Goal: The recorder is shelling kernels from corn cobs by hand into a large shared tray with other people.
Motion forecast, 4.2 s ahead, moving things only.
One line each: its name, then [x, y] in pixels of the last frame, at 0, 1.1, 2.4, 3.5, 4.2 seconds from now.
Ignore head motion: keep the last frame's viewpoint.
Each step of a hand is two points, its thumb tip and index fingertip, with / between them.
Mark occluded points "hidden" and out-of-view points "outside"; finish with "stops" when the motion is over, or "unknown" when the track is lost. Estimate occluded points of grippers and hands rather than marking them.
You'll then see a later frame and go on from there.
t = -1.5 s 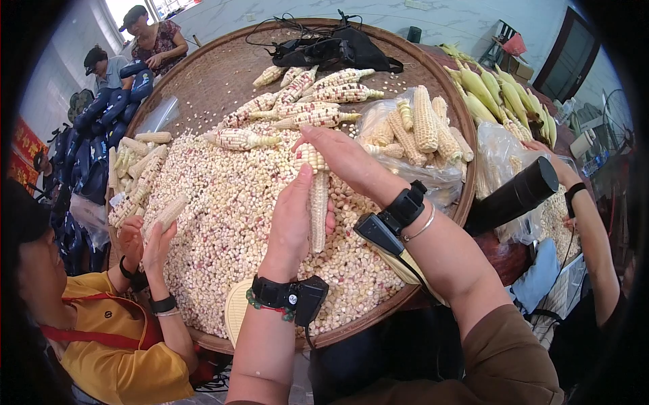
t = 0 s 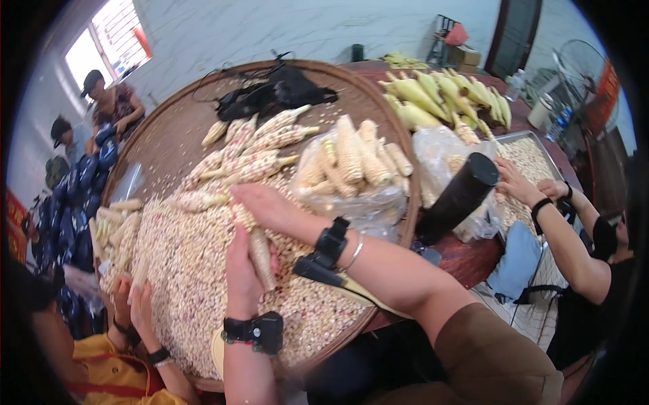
left hand: [233, 225]/[264, 240] [228, 224]/[258, 236] [242, 225]/[266, 236] [250, 225]/[272, 230] [250, 224]/[270, 230]
right hand: [234, 189]/[234, 202] [229, 185]/[233, 205] [248, 182]/[242, 203] stops

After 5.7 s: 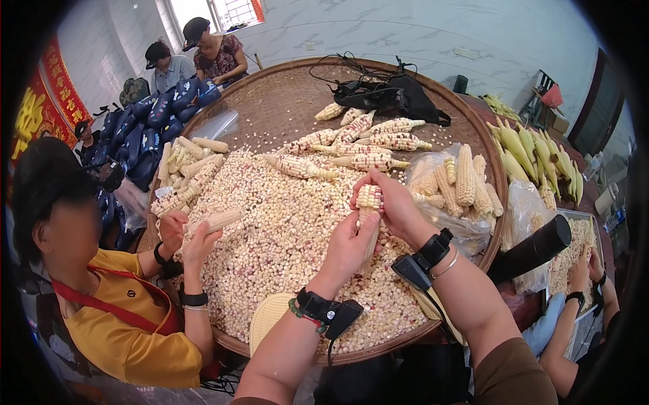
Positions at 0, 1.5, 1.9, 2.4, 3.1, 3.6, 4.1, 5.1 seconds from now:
left hand: [375, 215]/[379, 216] [362, 208]/[372, 219] [363, 210]/[373, 220] [371, 211]/[373, 223] [373, 214]/[374, 226] [377, 217]/[378, 224] [369, 210]/[372, 225] [366, 210]/[373, 227]

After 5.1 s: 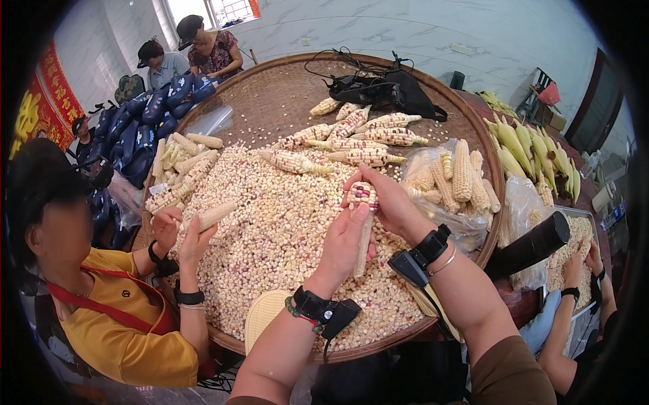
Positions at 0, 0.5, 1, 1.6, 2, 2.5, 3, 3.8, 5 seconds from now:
left hand: [361, 205]/[369, 222] [365, 206]/[368, 218] [364, 206]/[371, 220] [354, 202]/[366, 211] [363, 207]/[368, 217] [361, 206]/[373, 215] [341, 198]/[367, 215] [350, 202]/[373, 214] [338, 199]/[369, 213]

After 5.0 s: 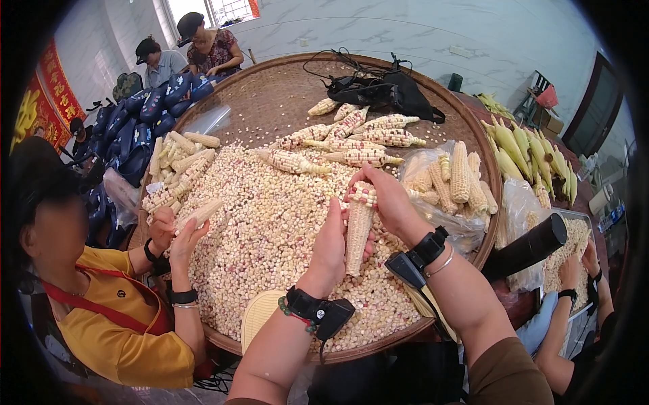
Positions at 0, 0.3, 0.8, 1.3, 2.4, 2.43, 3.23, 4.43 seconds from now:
partly shelled corn cob: [359, 226] [361, 227] [361, 227] [358, 222] [360, 206] stops
left hand: [337, 199]/[368, 213] [346, 199]/[369, 217] [347, 202]/[368, 216] [333, 199]/[350, 204] [366, 209]/[371, 216] [367, 209]/[372, 217] [365, 207]/[369, 211] [365, 207]/[371, 211]
right hand: [368, 168]/[354, 185] [365, 168]/[353, 190] [366, 168]/[352, 188] [371, 164]/[356, 181] [357, 175]/[356, 168] [357, 176]/[355, 169] [355, 183]/[353, 165] [360, 178]/[354, 161]

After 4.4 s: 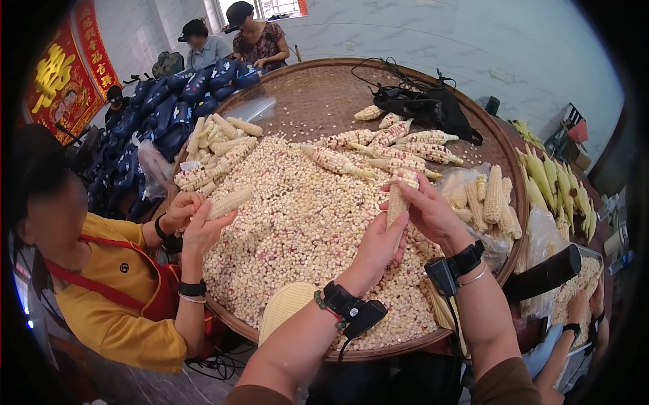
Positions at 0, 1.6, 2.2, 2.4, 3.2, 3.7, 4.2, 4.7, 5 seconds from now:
left hand: [404, 214]/[408, 219] [388, 206]/[405, 224] [382, 202]/[402, 223] [382, 204]/[405, 227] [381, 203]/[406, 226] [381, 202]/[407, 227] stops
right hand: [404, 185]/[398, 169] [401, 190]/[397, 173] [405, 177]/[391, 174] [402, 178]/[387, 175] [406, 180]/[391, 171] [407, 183]/[392, 170] [404, 180]/[387, 183] stops

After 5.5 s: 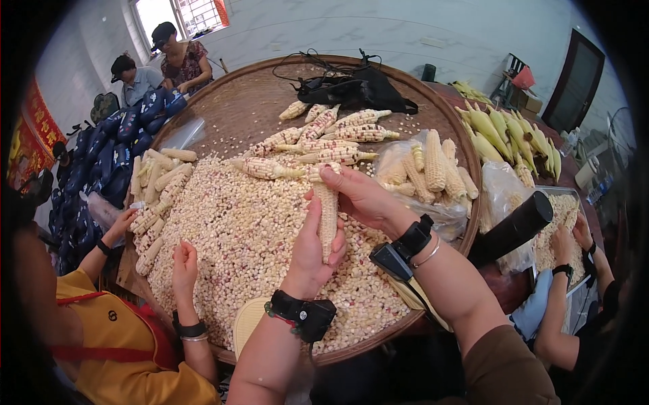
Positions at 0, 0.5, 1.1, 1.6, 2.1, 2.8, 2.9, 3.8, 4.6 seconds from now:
right hand: [325, 170]/[310, 177] [319, 185]/[312, 177] [321, 177]/[310, 173] [316, 195]/[311, 171] [320, 180]/[315, 176] [319, 182]/[315, 173] [321, 178]/[314, 173] [316, 192]/[311, 173] [318, 193]/[311, 169]

